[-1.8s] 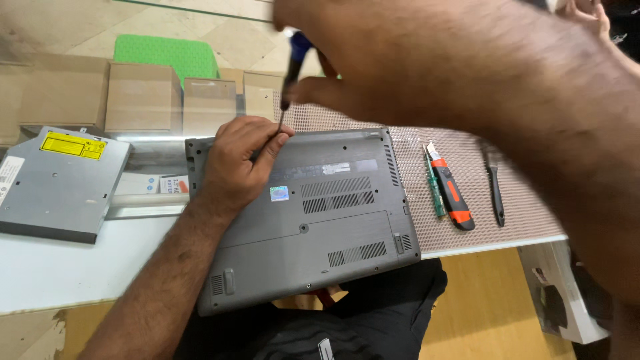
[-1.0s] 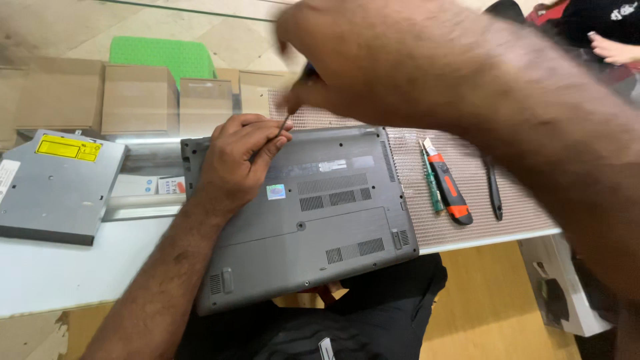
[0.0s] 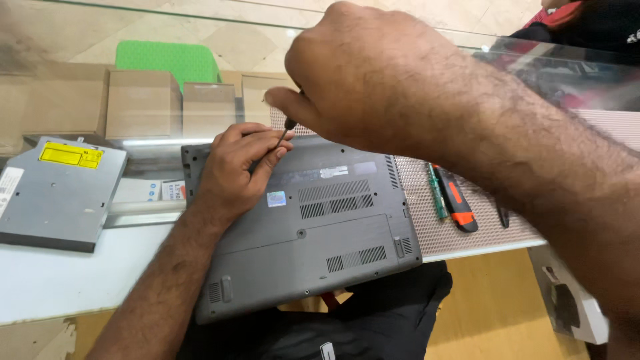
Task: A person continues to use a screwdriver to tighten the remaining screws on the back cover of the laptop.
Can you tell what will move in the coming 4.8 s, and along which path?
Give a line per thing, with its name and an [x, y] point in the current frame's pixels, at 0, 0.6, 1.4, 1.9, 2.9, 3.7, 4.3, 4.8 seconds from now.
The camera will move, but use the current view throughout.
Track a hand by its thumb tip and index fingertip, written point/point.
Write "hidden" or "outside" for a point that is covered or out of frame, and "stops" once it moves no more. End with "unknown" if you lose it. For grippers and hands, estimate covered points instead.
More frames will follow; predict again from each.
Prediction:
black and blue screwdriver with screws on its magnet: [290, 123] [283, 122] [286, 110] [286, 131] hidden hidden [448, 293] [429, 321]
left hand: [284, 148]/[291, 139] [284, 148]/[292, 138] [283, 149]/[291, 143] [285, 150]/[293, 140] [282, 149]/[291, 145] [281, 155]/[283, 152] [256, 276]/[254, 248] [332, 335]/[327, 301]
right hand: [271, 97]/[332, 94] [264, 103]/[326, 100] [299, 122]/[302, 104] [274, 97]/[322, 90] [284, 112]/[308, 94] [320, 128]/[305, 124] [453, 311]/[463, 293] [433, 333]/[444, 320]

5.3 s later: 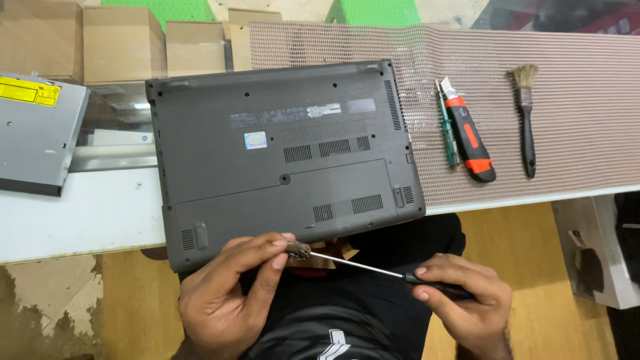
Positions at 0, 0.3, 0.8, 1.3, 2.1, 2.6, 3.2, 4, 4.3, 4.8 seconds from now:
black and blue screwdriver with screws on its magnet: [405, 277] [396, 274] [406, 282] [410, 283] [406, 278] [393, 261] [391, 257] [401, 245] [417, 270] [418, 309]
left hand: [282, 256]/[280, 247] [269, 249]/[276, 244] [250, 248]/[244, 240] [276, 260]/[266, 256] [268, 243]/[256, 242] [262, 240]/[251, 229] [259, 224]/[262, 222] [277, 233]/[236, 190] [229, 253]/[232, 210] [273, 269]/[277, 258]
right hand: [413, 291]/[421, 275] [406, 288]/[412, 275] [415, 293]/[422, 279] [420, 293]/[425, 279] [418, 289]/[423, 276] [405, 268]/[406, 259] [396, 271]/[406, 259] [440, 261]/[431, 246] [460, 292]/[444, 271] [437, 334]/[430, 312]

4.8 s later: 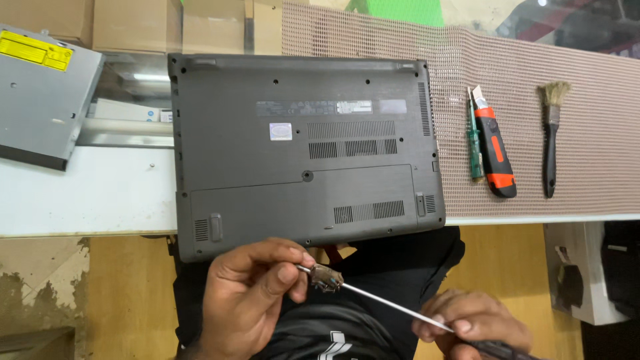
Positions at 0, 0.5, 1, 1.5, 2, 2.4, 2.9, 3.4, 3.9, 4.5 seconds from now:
black and blue screwdriver with screws on its magnet: [440, 325] [456, 331] [428, 303] [434, 310] [383, 283] [401, 285] [391, 264] [372, 281] [374, 253] [360, 289]
left hand: [292, 271]/[298, 259] [287, 275]/[276, 260] [303, 239]/[294, 248] [299, 235]/[291, 247] [300, 235]/[298, 249] [304, 240]/[295, 248] [330, 256]/[313, 261] [313, 247]/[332, 244] [324, 250]/[338, 240] [321, 255]/[337, 245]
right hand: [458, 353]/[454, 329] [497, 350]/[473, 345] [485, 338]/[464, 315] [446, 322]/[430, 326] [383, 296]/[383, 271] [361, 288]/[371, 273] [304, 262]/[373, 263] [427, 284]/[448, 254] [360, 255]/[507, 221] [412, 296]/[436, 302]

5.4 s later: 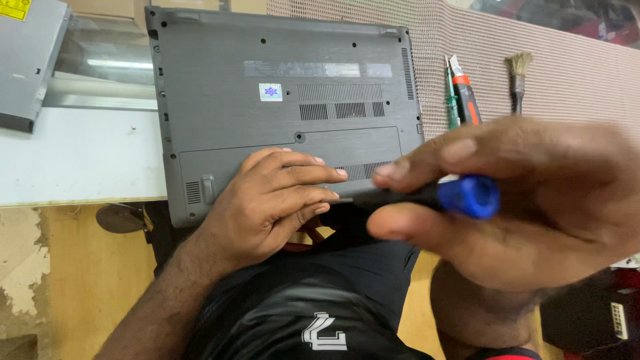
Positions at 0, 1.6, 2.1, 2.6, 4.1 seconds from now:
black and blue screwdriver with screws on its magnet: [390, 198] [386, 193] hidden hidden [516, 241]
left hand: [325, 208]/[336, 198] [319, 204]/[332, 197] [315, 202]/[325, 196] [320, 207]/[332, 197] [263, 229]/[263, 198]
right hand: [367, 218]/[464, 148] [473, 214]/[508, 143] unknown

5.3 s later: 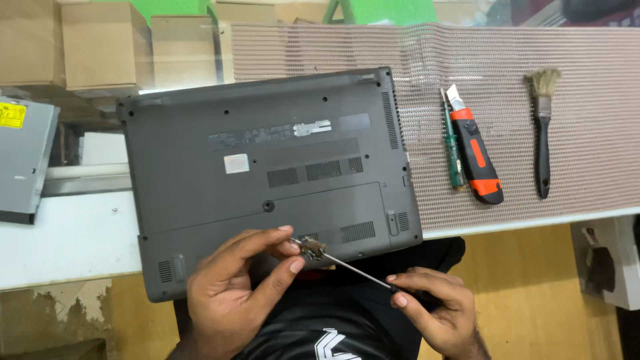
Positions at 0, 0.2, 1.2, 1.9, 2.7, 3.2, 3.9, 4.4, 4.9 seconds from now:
black and blue screwdriver with screws on its magnet: [390, 288] [400, 276] [363, 298] [371, 295] [380, 292] [457, 241] [334, 103] [310, 108] [316, 117]
left hand: [298, 263]/[287, 233] [242, 253]/[232, 239] [170, 269]/[180, 259] [226, 267]/[240, 260] [234, 256]/[244, 247] [204, 224]/[200, 186] [242, 181]/[246, 157] [241, 182]/[246, 163] [245, 183]/[246, 157]
right hand: [397, 296]/[393, 282] [408, 280]/[402, 269] [366, 301]/[366, 286] [374, 300]/[375, 285] [385, 298]/[384, 277] [498, 299]/[490, 263] [373, 63]/[368, 74] [323, 76]/[332, 86] [261, 114]/[329, 114]

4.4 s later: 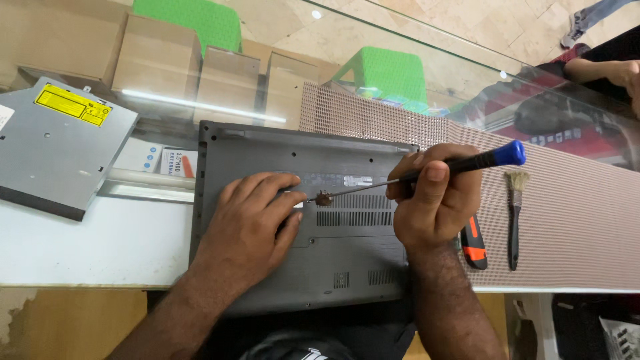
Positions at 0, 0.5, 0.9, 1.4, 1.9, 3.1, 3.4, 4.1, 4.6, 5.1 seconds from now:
black and blue screwdriver with screws on its magnet: [410, 178] [411, 185] [392, 174] [397, 185] [525, 227] outside [577, 354] [550, 336] [578, 314] [595, 332]
left hand: [296, 215]/[303, 199] [298, 217]/[305, 194] [346, 202]/[339, 190] [338, 204]/[345, 192] [313, 213]/[322, 179] [404, 304]/[412, 286] [407, 306]/[412, 288] [473, 312]/[471, 293] [468, 298]/[476, 296] [464, 303]/[478, 299]
right hand: [440, 164]/[424, 165] [367, 172]/[419, 185] [326, 175]/[383, 171] [356, 183]/[416, 167] [605, 215]/[538, 198] outside outside/[577, 350] [490, 315]/[529, 319] [583, 331]/[639, 302] [620, 354]/[623, 299]

